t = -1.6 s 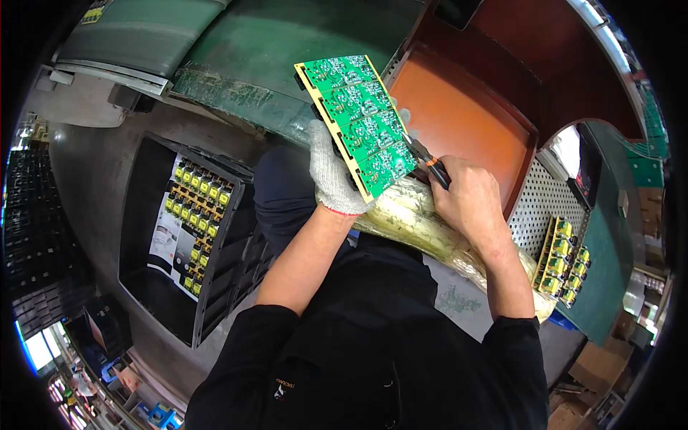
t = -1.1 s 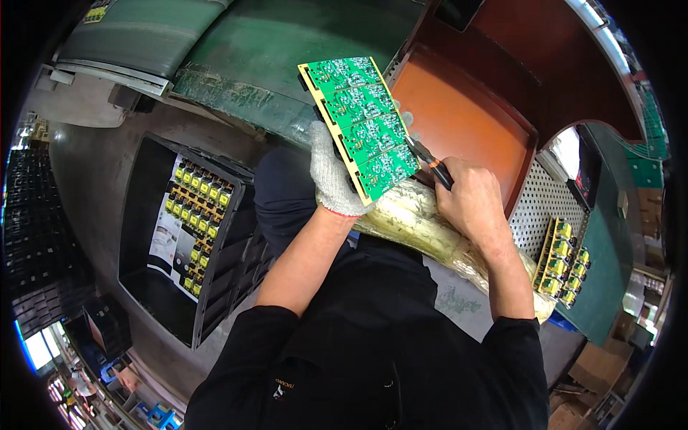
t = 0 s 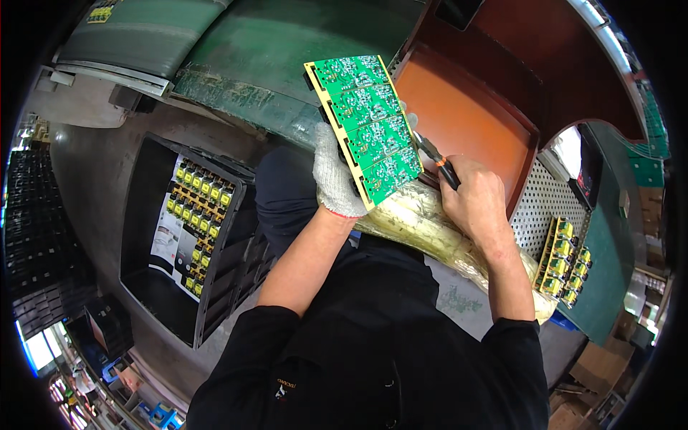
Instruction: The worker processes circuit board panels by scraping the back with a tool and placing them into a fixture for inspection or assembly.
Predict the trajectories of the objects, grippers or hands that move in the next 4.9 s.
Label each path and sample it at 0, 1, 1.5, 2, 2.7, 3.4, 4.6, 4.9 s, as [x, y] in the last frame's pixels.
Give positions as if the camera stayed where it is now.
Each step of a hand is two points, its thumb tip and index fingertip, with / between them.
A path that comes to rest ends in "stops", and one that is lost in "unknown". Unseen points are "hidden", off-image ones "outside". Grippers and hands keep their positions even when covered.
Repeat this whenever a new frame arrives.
green circuit board panel: [367, 127] [368, 131] [373, 130] [373, 131] [374, 132] [374, 133] [380, 134] [381, 134]
cutting pliers with black and orange handles: [441, 162] [433, 144] [431, 146] [432, 144] [433, 141] [432, 147] [426, 123] [438, 120]
right hand: [445, 177]/[451, 170] [440, 159]/[445, 153] [439, 160]/[445, 157] [439, 157]/[444, 149] [439, 156]/[444, 143] [435, 161]/[444, 153] [431, 135]/[441, 133] [434, 135]/[446, 139]

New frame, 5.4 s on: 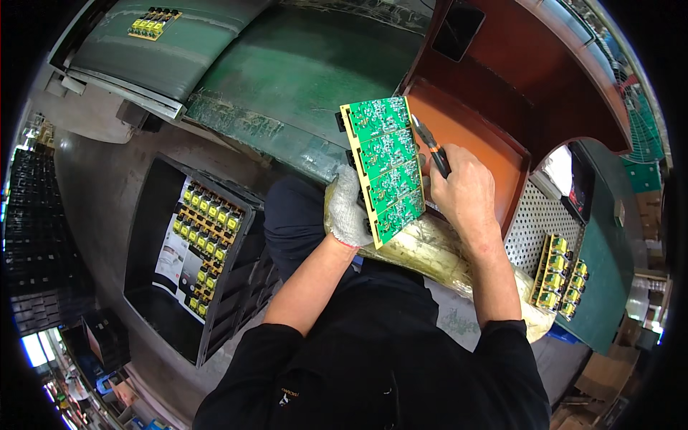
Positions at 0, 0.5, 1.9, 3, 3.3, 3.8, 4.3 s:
green circuit board panel: [385, 168] hidden [364, 157] stops
cutting pliers with black and orange handles: [434, 148] [428, 154] [427, 225] [415, 196] [415, 197] [415, 203] [420, 184]
right hand: [434, 160]/[442, 159] [432, 165]/[440, 161] [432, 235]/[434, 220] [424, 209]/[426, 196] [425, 210]/[427, 198] [425, 216]/[425, 204] [423, 202]/[424, 188]

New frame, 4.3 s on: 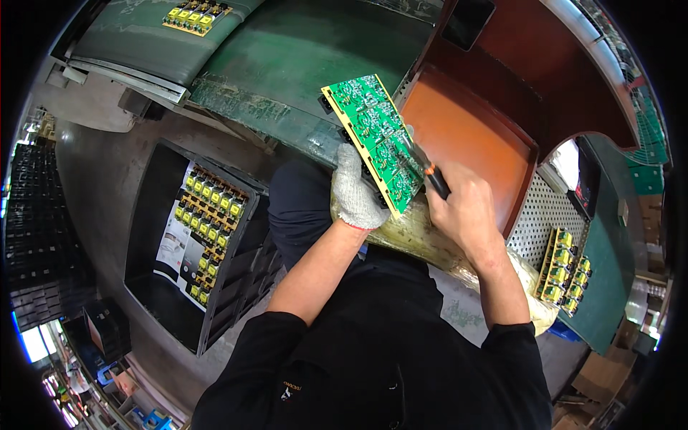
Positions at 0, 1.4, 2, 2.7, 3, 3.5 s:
green circuit board panel: [376, 142] [382, 140] [385, 145] [293, 149] [155, 225] [186, 246]
cutting pliers with black and orange handles: [429, 170] [418, 139] [417, 133] [453, 127] stops
left hand: [336, 142]/[383, 114] [342, 148]/[387, 123] [347, 151]/[385, 128] [244, 157]/[294, 126] [154, 221]/[157, 210] [187, 233]/[173, 245]
right hand: [433, 188]/[433, 174] [426, 153]/[426, 144] [424, 149]/[427, 147] [447, 135]/[450, 127] [445, 132]/[450, 127] [444, 139]/[452, 131]

